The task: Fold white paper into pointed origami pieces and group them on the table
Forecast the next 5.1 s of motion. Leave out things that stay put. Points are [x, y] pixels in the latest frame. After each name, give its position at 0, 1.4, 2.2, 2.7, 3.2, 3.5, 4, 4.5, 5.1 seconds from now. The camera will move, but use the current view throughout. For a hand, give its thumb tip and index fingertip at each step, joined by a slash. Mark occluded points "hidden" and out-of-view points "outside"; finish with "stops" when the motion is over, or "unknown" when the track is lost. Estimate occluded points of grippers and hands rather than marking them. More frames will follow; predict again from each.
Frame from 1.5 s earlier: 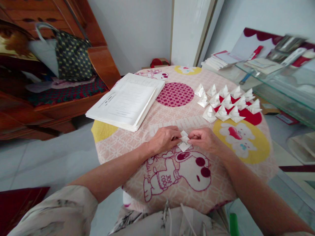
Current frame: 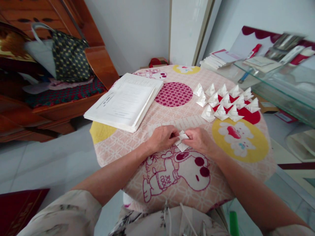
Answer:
left hand: [176, 138]/[176, 138] [176, 136]/[174, 136] [180, 139]/[187, 142] [179, 137]/[186, 141] [170, 135]/[172, 137] [174, 136]/[172, 139] [175, 137]/[171, 139] [177, 136]/[181, 124] [176, 137]/[180, 124]
right hand: [185, 140]/[192, 142] [189, 139]/[193, 144] [195, 142]/[195, 142] [185, 139]/[187, 139] [182, 139]/[183, 136] [182, 139]/[183, 136] [182, 139]/[182, 136] [182, 139]/[182, 136] [179, 138]/[181, 136]

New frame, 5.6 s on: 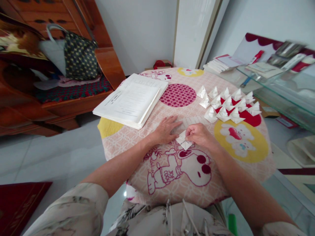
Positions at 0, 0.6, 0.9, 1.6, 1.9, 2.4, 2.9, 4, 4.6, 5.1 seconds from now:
small folded white paper: [184, 140] [185, 139] [186, 140] [186, 121] [185, 121] [185, 124] [185, 129] [181, 137] stops
left hand: [178, 136]/[182, 123] [177, 137]/[183, 124] [183, 137]/[186, 131] [182, 125]/[180, 121] [181, 126]/[179, 122] [183, 130]/[184, 124] [179, 131]/[182, 131] [176, 139]/[175, 142] [180, 135]/[177, 138] [179, 134]/[176, 136]
right hand: [187, 138]/[187, 138] [197, 140]/[197, 139] [194, 133]/[197, 135] [187, 130]/[188, 135] [187, 132]/[189, 135] [188, 131]/[188, 135] [189, 130]/[188, 135] [186, 139]/[181, 136] [186, 138]/[182, 135] [190, 139]/[187, 136]

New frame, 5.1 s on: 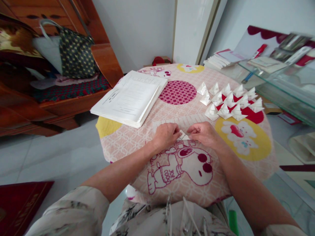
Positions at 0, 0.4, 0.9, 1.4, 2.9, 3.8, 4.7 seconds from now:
small folded white paper: [183, 136] [183, 136] [183, 136] [183, 136] [174, 138] [182, 134] [183, 140]
left hand: [179, 133]/[177, 134] [179, 133]/[177, 134] [179, 132]/[176, 134] [179, 132]/[176, 134] [169, 139]/[173, 136] [177, 138]/[175, 135] [178, 142]/[176, 146]
right hand: [191, 137]/[188, 134] [190, 136]/[188, 135] [186, 137]/[187, 134] [193, 138]/[192, 136] [176, 139]/[179, 139] [186, 134]/[187, 127] [192, 143]/[191, 145]

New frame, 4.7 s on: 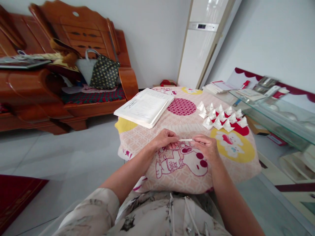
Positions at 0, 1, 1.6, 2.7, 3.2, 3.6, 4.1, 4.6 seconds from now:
left hand: [181, 141]/[179, 144] [180, 151]/[178, 152] [181, 154]/[178, 154] [186, 149]/[183, 151] [184, 151]/[182, 152] [182, 149]/[181, 149] [185, 140]/[181, 141] [187, 142]/[179, 144]
right hand: [192, 142]/[191, 144] [188, 140]/[186, 142] [185, 141]/[186, 147] [184, 141]/[185, 145] [184, 142]/[185, 146] [189, 138]/[189, 142] [191, 135]/[188, 143] [188, 139]/[187, 143]

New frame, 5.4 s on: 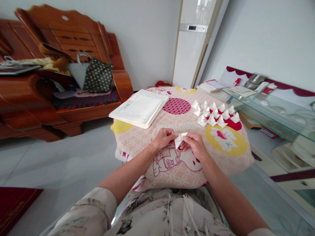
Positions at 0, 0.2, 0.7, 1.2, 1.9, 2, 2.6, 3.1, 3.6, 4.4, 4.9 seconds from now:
left hand: [180, 135]/[175, 140] [180, 133]/[176, 140] [180, 133]/[176, 139] [180, 132]/[177, 138] [180, 131]/[177, 138] [180, 133]/[178, 139] [183, 133]/[182, 143] [183, 136]/[182, 141] [181, 134]/[179, 141] [183, 139]/[177, 143] [179, 135]/[175, 140]

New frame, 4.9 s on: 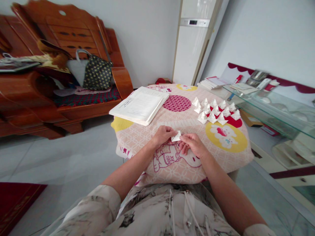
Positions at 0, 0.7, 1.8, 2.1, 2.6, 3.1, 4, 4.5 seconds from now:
left hand: [179, 132]/[175, 137] [181, 137]/[178, 139] [177, 129]/[174, 137] [181, 131]/[177, 138] [177, 129]/[174, 136] [176, 131]/[177, 133] [178, 140]/[179, 143] [176, 138]/[175, 139]
right hand: [179, 137]/[179, 144] [179, 137]/[180, 143] [180, 138]/[182, 145] [183, 134]/[183, 141] [180, 138]/[181, 145] [181, 135]/[183, 139] [182, 141]/[182, 144] [184, 137]/[186, 141]

